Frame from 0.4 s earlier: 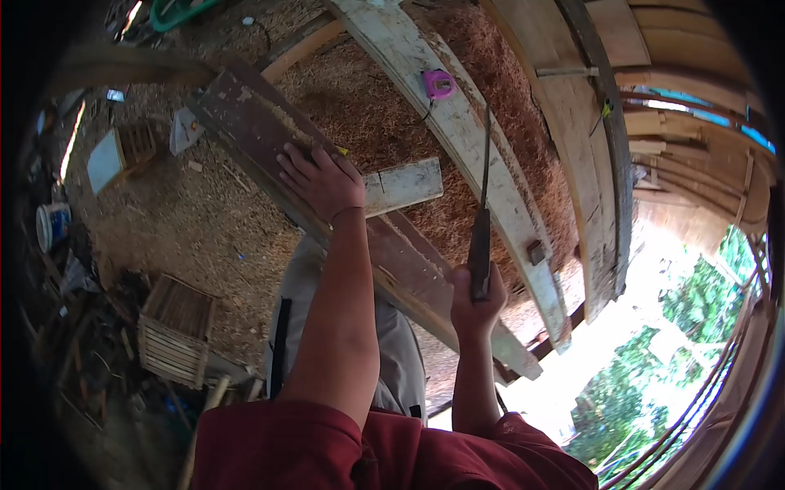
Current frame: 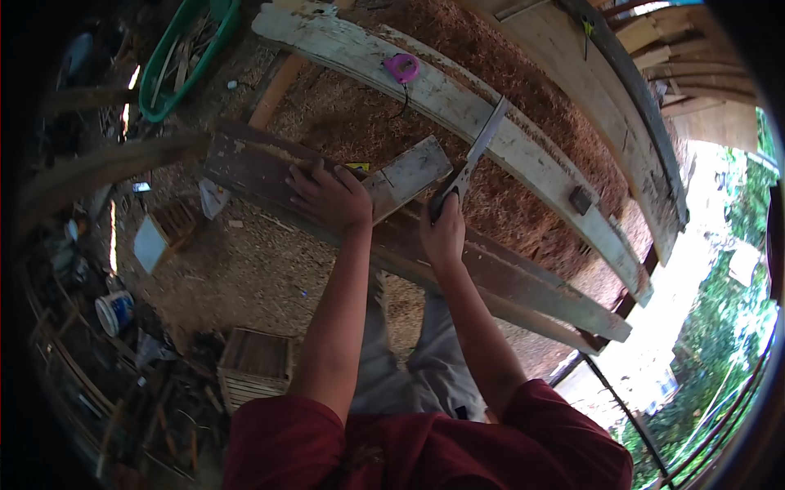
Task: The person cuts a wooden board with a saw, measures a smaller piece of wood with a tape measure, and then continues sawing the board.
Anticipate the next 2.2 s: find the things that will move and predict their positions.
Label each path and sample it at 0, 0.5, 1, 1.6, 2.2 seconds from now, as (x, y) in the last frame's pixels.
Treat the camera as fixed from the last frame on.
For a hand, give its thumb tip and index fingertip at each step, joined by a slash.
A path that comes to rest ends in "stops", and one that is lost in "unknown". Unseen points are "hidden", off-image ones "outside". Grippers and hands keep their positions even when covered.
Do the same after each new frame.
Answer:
short whitish wooden board: (399, 179) (377, 177) (370, 196) (361, 196) (369, 187)
left hand: (336, 168)/(318, 162) (363, 208)/(345, 181) (384, 246)/(357, 211) (359, 236)/(389, 180) (398, 201)/(355, 164)
right hand: (425, 208)/(441, 205) (416, 196)/(438, 186) (414, 227)/(440, 203) (418, 217)/(443, 206) (449, 209)/(457, 206)

